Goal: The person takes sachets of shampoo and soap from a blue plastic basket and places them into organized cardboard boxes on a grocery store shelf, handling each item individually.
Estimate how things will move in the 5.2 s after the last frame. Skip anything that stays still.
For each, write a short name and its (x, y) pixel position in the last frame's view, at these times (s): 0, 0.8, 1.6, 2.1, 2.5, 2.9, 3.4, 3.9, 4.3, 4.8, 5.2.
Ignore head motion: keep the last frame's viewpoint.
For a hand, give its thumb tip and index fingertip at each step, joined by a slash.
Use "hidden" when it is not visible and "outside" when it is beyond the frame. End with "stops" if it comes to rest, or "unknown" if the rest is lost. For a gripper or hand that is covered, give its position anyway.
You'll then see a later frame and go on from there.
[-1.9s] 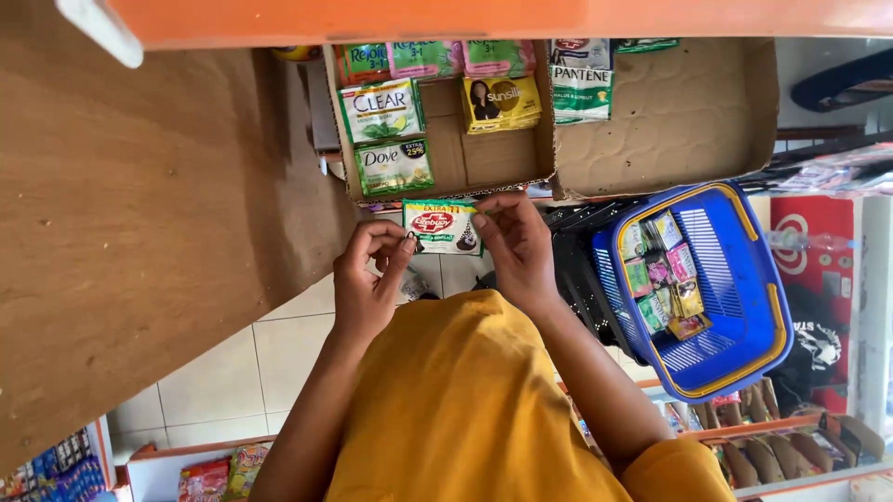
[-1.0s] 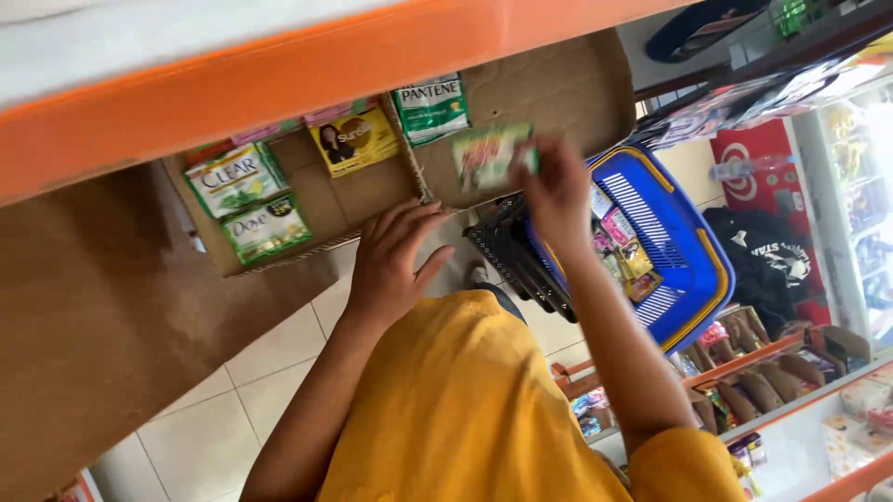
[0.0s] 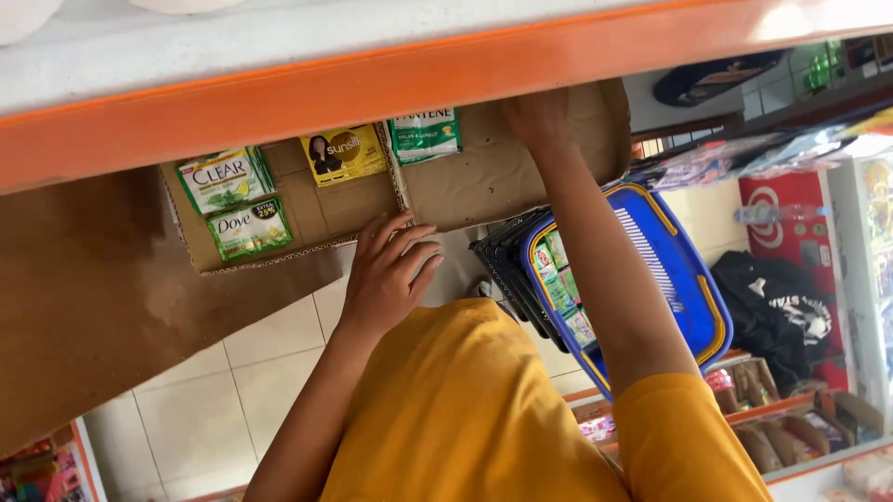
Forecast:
green and white Dove sachet: (568, 250) (568, 250) (568, 250) (568, 250) (570, 248) (611, 265) (622, 298) (538, 286) (428, 287) (341, 257) (270, 221)
left hand: (442, 256)/(435, 249) (542, 337)/(543, 337) (608, 318)/(604, 315) (584, 303)/(580, 305) (578, 306)/(573, 307) (596, 304)/(594, 302) (648, 296)/(638, 291) (547, 289)/(541, 285) (409, 298)/(413, 299) (284, 299)/(278, 289) (273, 295)/(242, 272)
right hand: (518, 86)/(518, 72) (569, 367)/(571, 364) (637, 318)/(636, 319) (582, 265)/(592, 251) (582, 264)/(591, 259) (634, 270)/(637, 258) (683, 294)/(680, 275) (559, 305)/(564, 302) (445, 304)/(449, 305) (345, 281)/(368, 296) (272, 236)/(265, 202)

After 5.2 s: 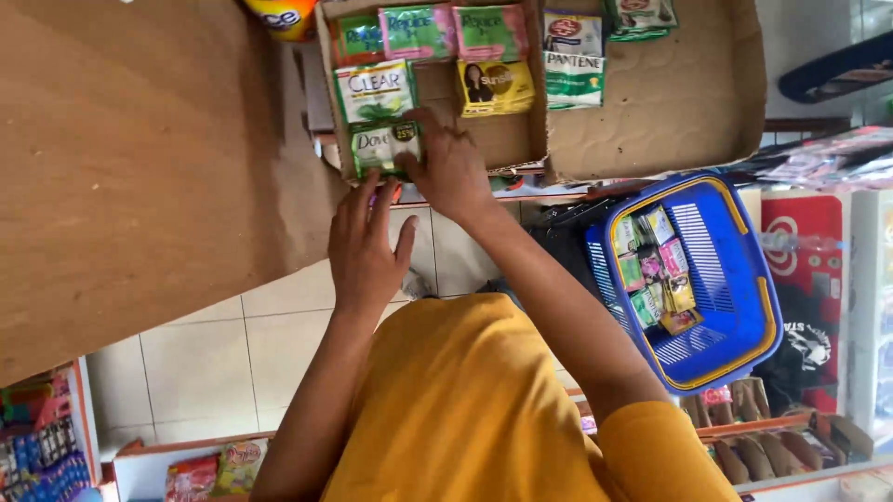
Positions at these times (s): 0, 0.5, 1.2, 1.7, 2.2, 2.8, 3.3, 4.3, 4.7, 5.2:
green and white Lifebuoy sachet: (604, 250) (604, 250) (604, 250) (604, 250) (604, 250) (604, 250) (604, 250) (617, 247) (613, 255) (691, 302)
left hand: (415, 212)/(394, 181) (411, 211)/(393, 182) (576, 256)/(576, 251) (674, 297)/(668, 295) (684, 303)/(677, 289) (630, 290)/(629, 280) (631, 289)/(629, 279) (626, 290)/(624, 281) (628, 291)/(627, 281) (741, 296)/(743, 283)
right hand: (403, 158)/(406, 120) (419, 153)/(412, 137) (588, 301)/(577, 288) (688, 335)/(680, 322) (693, 337)/(692, 326) (616, 265)/(617, 257) (620, 265)/(623, 254) (619, 257)/(610, 263) (627, 273)/(624, 267) (706, 303)/(700, 312)

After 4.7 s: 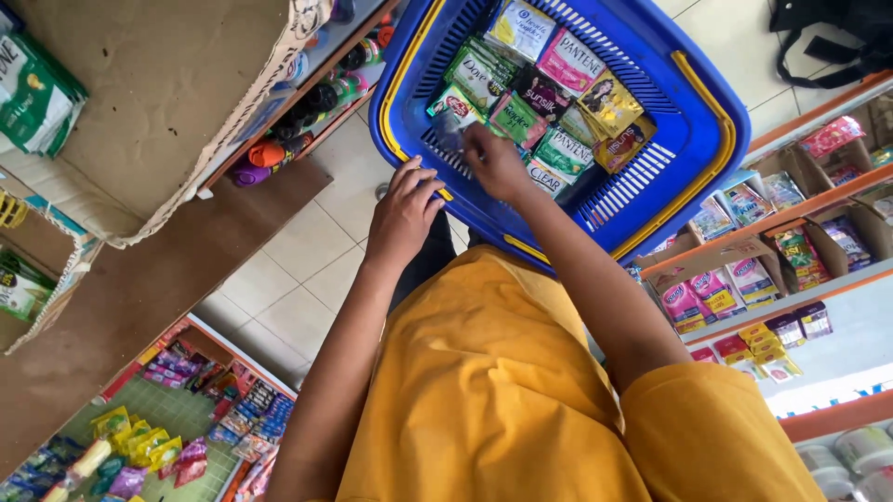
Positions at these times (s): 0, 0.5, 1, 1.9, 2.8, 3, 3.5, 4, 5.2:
green and white Lifebuoy sachet: (449, 128) (503, 194) (419, 218) (157, 348) (101, 307) (90, 276) hidden hidden outside
left hand: (442, 201)/(441, 184) (486, 207)/(486, 180) (389, 226)/(398, 231) (108, 376)/(144, 384) (69, 350)/(109, 351) (51, 336)/(93, 333) (134, 263)/(100, 239) (135, 271)/(112, 241) (365, 292)/(369, 283)
right hand: (468, 151)/(464, 141) (509, 192)/(502, 212) (455, 227)/(446, 218) (184, 350)/(199, 353) (123, 336)/(118, 306) (112, 293)/(119, 273) outside outside (400, 311)/(422, 316)

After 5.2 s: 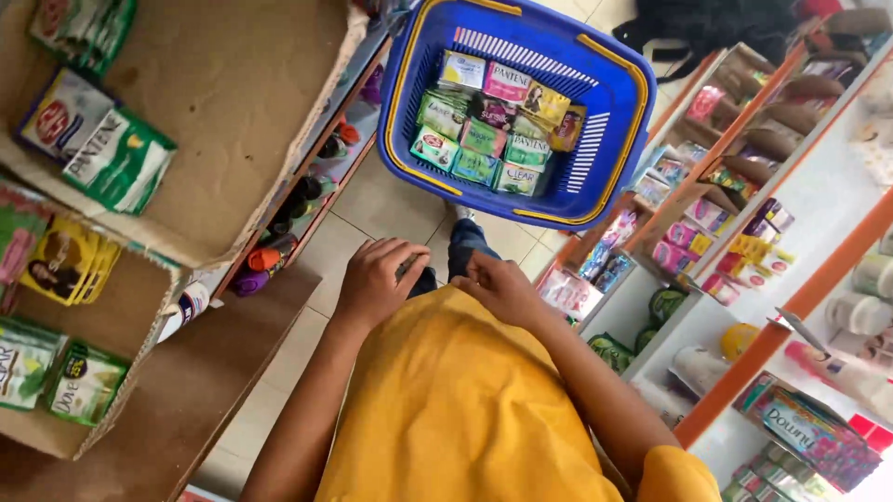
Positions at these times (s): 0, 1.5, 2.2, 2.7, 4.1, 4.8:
green and white Lifebuoy sachet: (434, 148) (435, 140) (517, 119) (600, 93) (241, 390) (214, 272)
left hand: (429, 258)/(428, 252) (476, 192)/(434, 173) (496, 126)/(474, 108) (571, 99)/(563, 97) (214, 439)/(228, 405) (188, 342)/(188, 327)
right hand: (456, 283)/(477, 282) (452, 160)/(454, 152) (540, 128)/(542, 128) (630, 90)/(629, 92) (263, 363)/(266, 352) (245, 276)/(235, 246)

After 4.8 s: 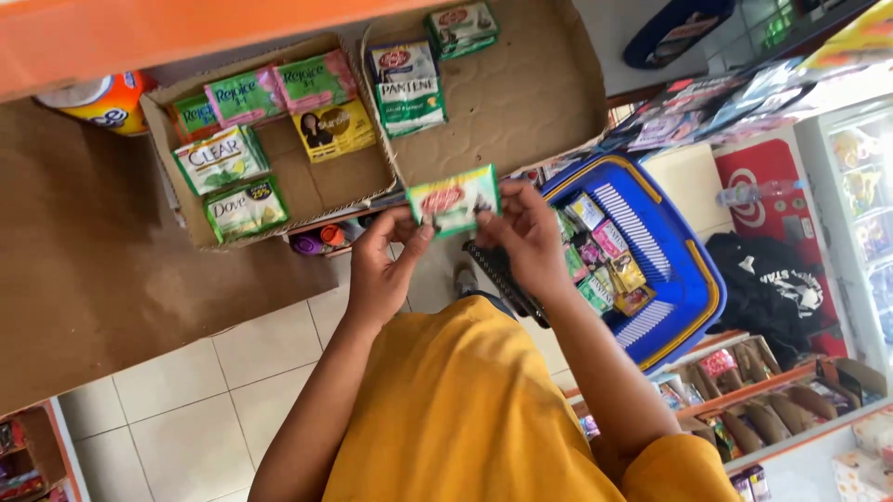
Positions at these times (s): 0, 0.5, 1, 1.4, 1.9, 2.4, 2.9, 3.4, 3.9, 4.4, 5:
green and white Lifebuoy sachet: (455, 202) (460, 38) (468, 36) stops
green and white Dove sachet: (553, 230) (553, 230) (553, 230) (553, 230) (553, 230) (553, 230) (553, 230) (556, 228) (584, 246) (612, 265) (556, 272)
left hand: (431, 227)/(427, 219) (458, 229)/(451, 210) (451, 234)/(454, 222) (464, 264)/(463, 262) (536, 310)/(536, 309) (580, 297)/(574, 290) (570, 288)/(565, 271) (568, 298)/(557, 276) (588, 280)/(574, 263) (634, 258)/(623, 249) (559, 271)/(555, 261)
right hand: (476, 218)/(485, 197) (479, 34)/(481, 32) (488, 34)/(499, 40) (477, 288)/(492, 286) (517, 339)/(529, 344) (593, 327)/(603, 329) (598, 267)/(599, 268) (575, 242)/(581, 234) (611, 246)/(615, 240) (661, 265)/(661, 248) (580, 289)/(589, 286)

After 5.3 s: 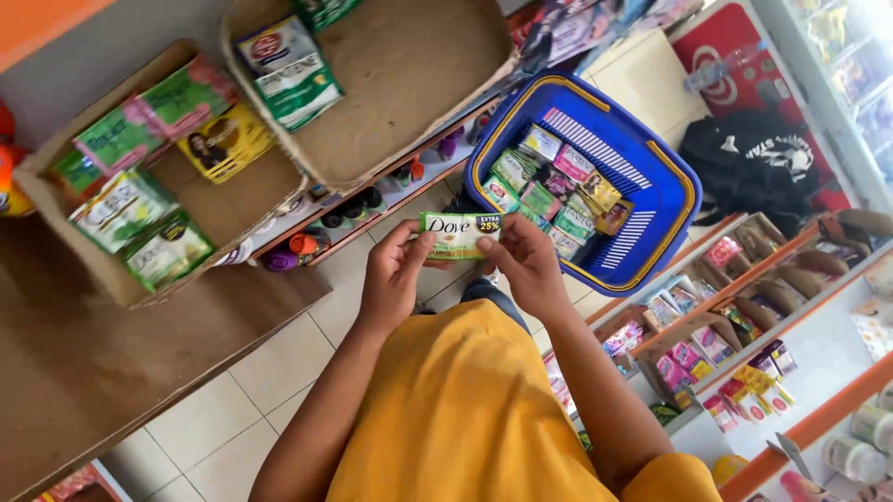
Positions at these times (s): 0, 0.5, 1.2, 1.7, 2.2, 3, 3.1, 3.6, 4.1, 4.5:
green and white Dove sachet: (460, 236) (407, 233) (433, 172) (401, 68) (351, 40) (357, 34) stops
left hand: (428, 234)/(441, 228) (375, 240)/(386, 243) (402, 189)/(405, 192) (398, 170)/(384, 151) (395, 176)/(382, 158) (416, 197)/(405, 177) (427, 207)/(421, 188) (485, 257)/(485, 242) (512, 246)/(507, 235) (551, 238)/(534, 207)
right hand: (480, 243)/(485, 240) (430, 236)/(435, 232) (459, 172)/(460, 167) (419, 57)/(440, 63) (363, 21)/(384, 20) (449, 213)/(465, 217) (465, 231)/(477, 236) (533, 277)/(545, 269) (570, 273)/(576, 268) (592, 267)/(602, 259)

